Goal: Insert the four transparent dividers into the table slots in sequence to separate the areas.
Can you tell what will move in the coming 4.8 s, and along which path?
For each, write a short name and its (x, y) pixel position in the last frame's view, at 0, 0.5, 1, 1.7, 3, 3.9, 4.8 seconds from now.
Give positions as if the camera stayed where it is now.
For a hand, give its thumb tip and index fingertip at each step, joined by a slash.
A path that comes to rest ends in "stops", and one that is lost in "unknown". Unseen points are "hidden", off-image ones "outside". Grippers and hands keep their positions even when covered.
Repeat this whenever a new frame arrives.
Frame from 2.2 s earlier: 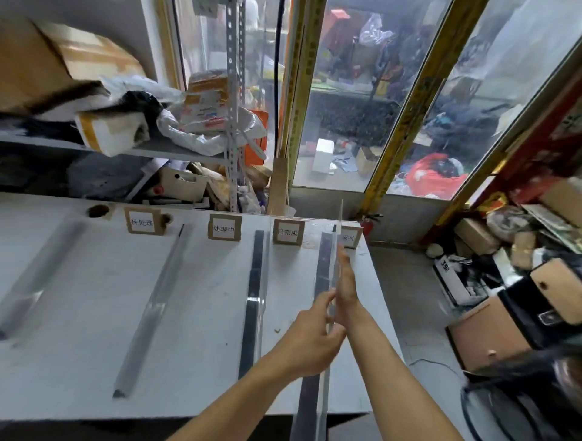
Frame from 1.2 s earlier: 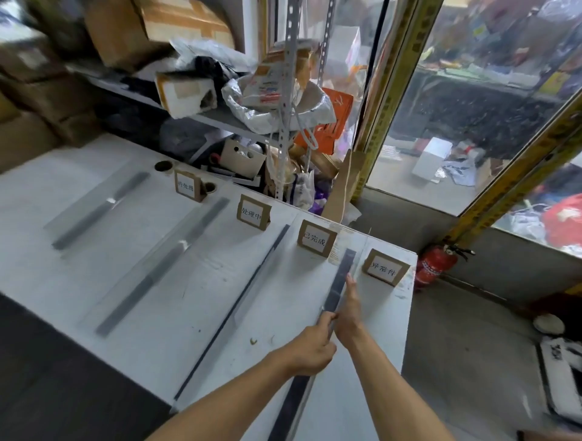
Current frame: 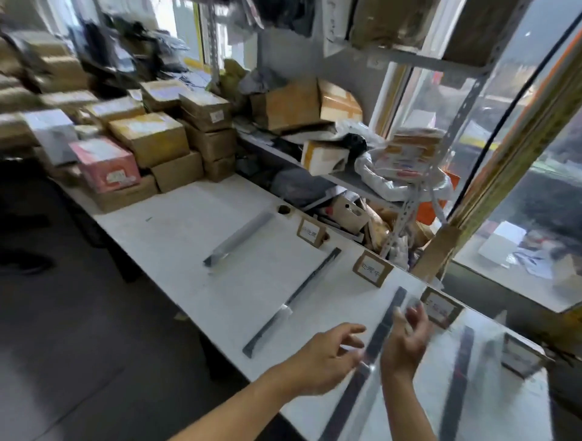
transparent divider with dark base strip: (239, 238) (239, 238) (246, 229) (247, 234) outside outside outside
left hand: (364, 349)/(367, 328) (226, 267)/(233, 261) (235, 241)/(240, 216) (216, 220)/(236, 216) outside outside outside
right hand: (401, 307)/(417, 300) (267, 255)/(276, 250) (258, 234)/(258, 229) (246, 190)/(279, 215) outside outside (577, 396)/(547, 393)

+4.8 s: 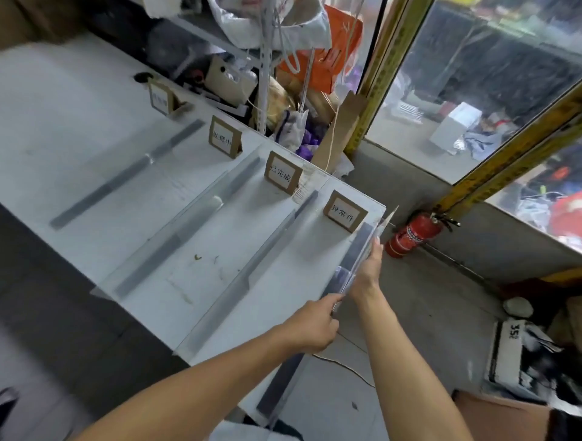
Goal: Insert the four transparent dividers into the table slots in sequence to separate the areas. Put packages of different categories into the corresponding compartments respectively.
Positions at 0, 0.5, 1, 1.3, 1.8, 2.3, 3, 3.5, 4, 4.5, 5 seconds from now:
left hand: (336, 322)/(345, 294) (338, 325)/(339, 292) (345, 335)/(340, 296) (340, 331)/(331, 293) (213, 254)/(219, 225) outside outside outside outside outside outside
right hand: (376, 240)/(370, 243) (375, 231)/(374, 244) (382, 241)/(348, 242) (379, 242)/(381, 247) (294, 232)/(338, 208) outside outside outside outside outside outside

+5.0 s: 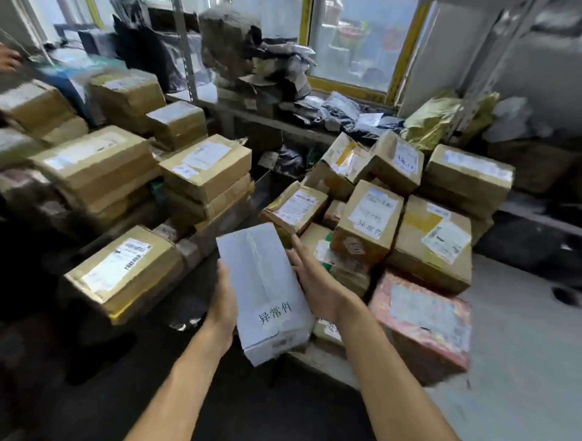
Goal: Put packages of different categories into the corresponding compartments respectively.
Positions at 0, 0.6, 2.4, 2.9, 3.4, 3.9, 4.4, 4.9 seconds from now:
white box with Chinese label: (265, 291) (403, 366) hidden hidden hidden outside outside outside
left hand: (224, 250)/(249, 252) (372, 306)/(389, 299) unknown
right hand: (287, 234)/(267, 256) (516, 367)/(445, 323) unknown

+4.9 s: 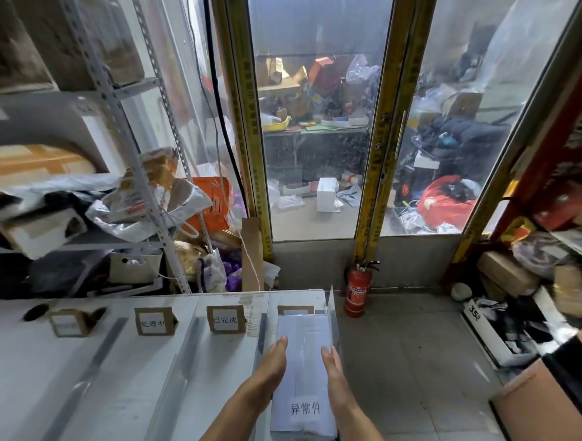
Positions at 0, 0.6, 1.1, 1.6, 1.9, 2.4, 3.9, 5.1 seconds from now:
left hand: (286, 333)/(300, 346) (271, 336)/(284, 342) outside/(7, 392) unknown
right hand: (319, 343)/(325, 341) (299, 344)/(321, 332) outside/(56, 377) outside outside outside outside outside

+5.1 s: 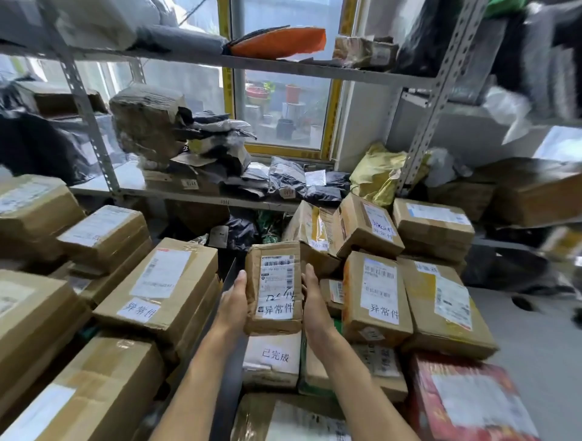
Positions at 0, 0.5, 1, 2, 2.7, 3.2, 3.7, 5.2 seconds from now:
small crumpled brown box with shipping label: (275, 287) (349, 279) outside outside outside outside outside outside
left hand: (242, 270)/(267, 286) (312, 261)/(338, 274) outside outside outside outside outside outside
right hand: (305, 261)/(290, 263) (396, 271)/(362, 261) outside unknown

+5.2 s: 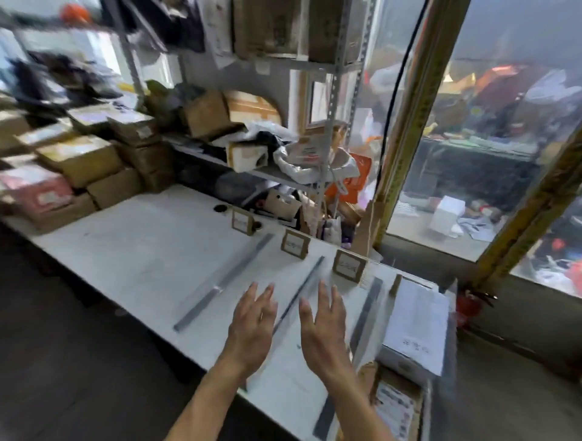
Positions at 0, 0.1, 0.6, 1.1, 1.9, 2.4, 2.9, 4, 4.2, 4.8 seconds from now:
brown box with yellow tape stripe: hidden hidden hidden hidden (75, 124) (75, 124) (75, 124) (77, 118) (73, 117) (49, 101)
left hand: (272, 298)/(273, 281) (218, 277)/(214, 260) outside outside outside outside outside (53, 107)/(61, 108) (57, 113)/(58, 108) (29, 96)/(36, 93)
right hand: (305, 297)/(323, 276) (258, 283)/(280, 257) (66, 229)/(100, 200) outside/(27, 179) outside outside outside/(9, 103) (48, 128)/(65, 120) (40, 131)/(51, 127) (27, 86)/(50, 98)

